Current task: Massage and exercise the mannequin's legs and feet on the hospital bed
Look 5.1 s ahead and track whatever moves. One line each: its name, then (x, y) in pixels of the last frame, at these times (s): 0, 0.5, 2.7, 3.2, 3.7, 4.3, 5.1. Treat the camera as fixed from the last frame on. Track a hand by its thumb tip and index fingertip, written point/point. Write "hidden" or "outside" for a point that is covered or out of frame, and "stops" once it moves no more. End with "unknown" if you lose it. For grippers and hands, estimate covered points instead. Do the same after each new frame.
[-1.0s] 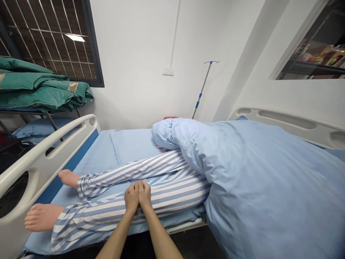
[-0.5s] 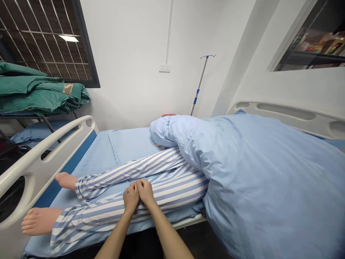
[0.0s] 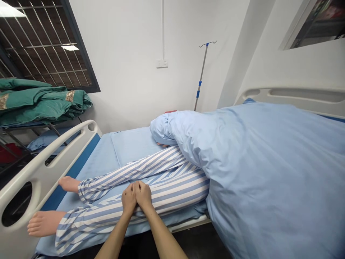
left hand: (135, 185)/(137, 191) (134, 184)/(136, 190) (135, 186)/(137, 192) (135, 186)/(138, 192) (137, 187)/(138, 190) (138, 187)/(139, 192) (146, 183)/(148, 186)

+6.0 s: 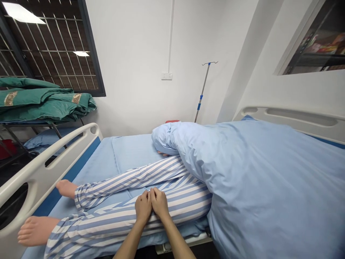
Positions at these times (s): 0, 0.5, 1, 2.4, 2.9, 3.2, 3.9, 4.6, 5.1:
left hand: (149, 193)/(150, 197) (151, 189)/(153, 197) (157, 189)/(159, 196) (161, 191)/(162, 197) (166, 184)/(168, 192) (166, 190)/(170, 195) (168, 190)/(170, 195) (172, 180)/(174, 189) (176, 185)/(177, 191)
right hand: (153, 189)/(151, 198) (156, 186)/(156, 196) (159, 185)/(160, 194) (165, 187)/(163, 195) (171, 183)/(168, 191) (168, 184)/(166, 187) (172, 183)/(172, 192) (178, 181)/(178, 190) (178, 182)/(179, 191)

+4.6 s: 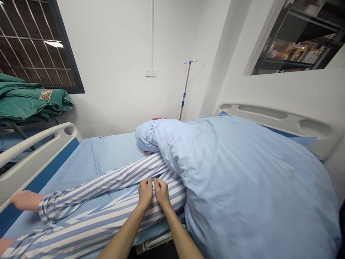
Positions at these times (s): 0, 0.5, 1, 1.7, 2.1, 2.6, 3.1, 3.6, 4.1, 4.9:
left hand: (150, 178)/(152, 187) (154, 183)/(156, 188) (153, 183)/(155, 188) (155, 182)/(157, 188) (161, 178)/(163, 184) (160, 180)/(163, 184) (161, 180)/(164, 185) (132, 194)/(135, 200) (55, 224)/(58, 226) (56, 224)/(62, 224)
right hand: (155, 179)/(155, 188) (155, 180)/(157, 188) (156, 174)/(158, 183) (159, 178)/(161, 187) (160, 177)/(158, 176) (159, 174)/(160, 175) (168, 175)/(170, 183) (167, 177)/(170, 185) (165, 178)/(168, 185) (63, 219)/(67, 230)

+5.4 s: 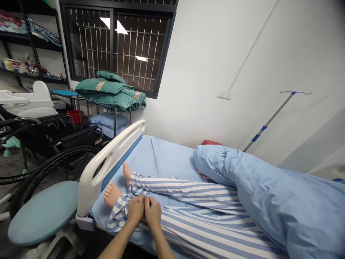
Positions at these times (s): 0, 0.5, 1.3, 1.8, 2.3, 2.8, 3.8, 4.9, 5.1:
left hand: (144, 198)/(144, 199) (148, 191)/(149, 198) (149, 196)/(149, 198) (150, 197)/(149, 202) (154, 192)/(155, 199) (152, 196)/(153, 200) (158, 195)/(157, 202) (158, 198)/(158, 205) (158, 199)/(158, 206)
right hand: (147, 196)/(146, 205) (153, 194)/(150, 202) (150, 191)/(150, 201) (154, 195)/(152, 204) (160, 194)/(155, 200) (157, 194)/(154, 202) (163, 195)/(159, 203) (162, 195)/(160, 205) (164, 193)/(163, 203)

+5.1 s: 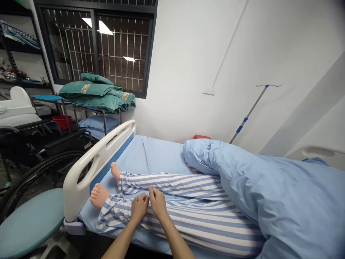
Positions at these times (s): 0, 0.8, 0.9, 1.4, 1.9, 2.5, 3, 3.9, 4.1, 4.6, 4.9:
left hand: (147, 195)/(147, 202) (151, 193)/(150, 201) (153, 191)/(151, 199) (153, 196)/(153, 203) (150, 198)/(150, 203) (150, 199)/(150, 204) (154, 195)/(154, 201) (157, 196)/(158, 204) stops
right hand: (150, 189)/(149, 199) (156, 193)/(153, 201) (157, 192)/(154, 200) (157, 193)/(155, 202) (153, 194)/(153, 204) (158, 196)/(156, 205) (160, 195)/(158, 204) (161, 194)/(160, 203) (160, 190)/(160, 200) (164, 196)/(162, 206) (165, 195)/(162, 205)

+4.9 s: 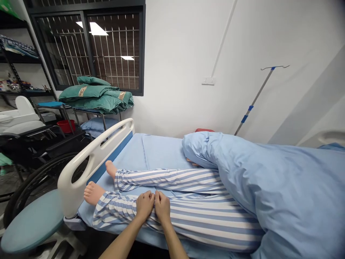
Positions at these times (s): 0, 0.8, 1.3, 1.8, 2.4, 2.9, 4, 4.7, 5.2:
left hand: (151, 194)/(151, 200) (158, 185)/(157, 193) (156, 192)/(157, 200) (154, 194)/(154, 200) (157, 195)/(157, 200) (161, 189)/(161, 197) (159, 193)/(158, 201) (160, 194)/(160, 201) (167, 187)/(165, 195)
right hand: (156, 191)/(155, 200) (162, 190)/(158, 196) (159, 189)/(157, 198) (162, 189)/(162, 199) (164, 191)/(162, 201) (166, 191)/(162, 198) (168, 181)/(167, 191) (168, 190)/(164, 198) (170, 190)/(165, 197)

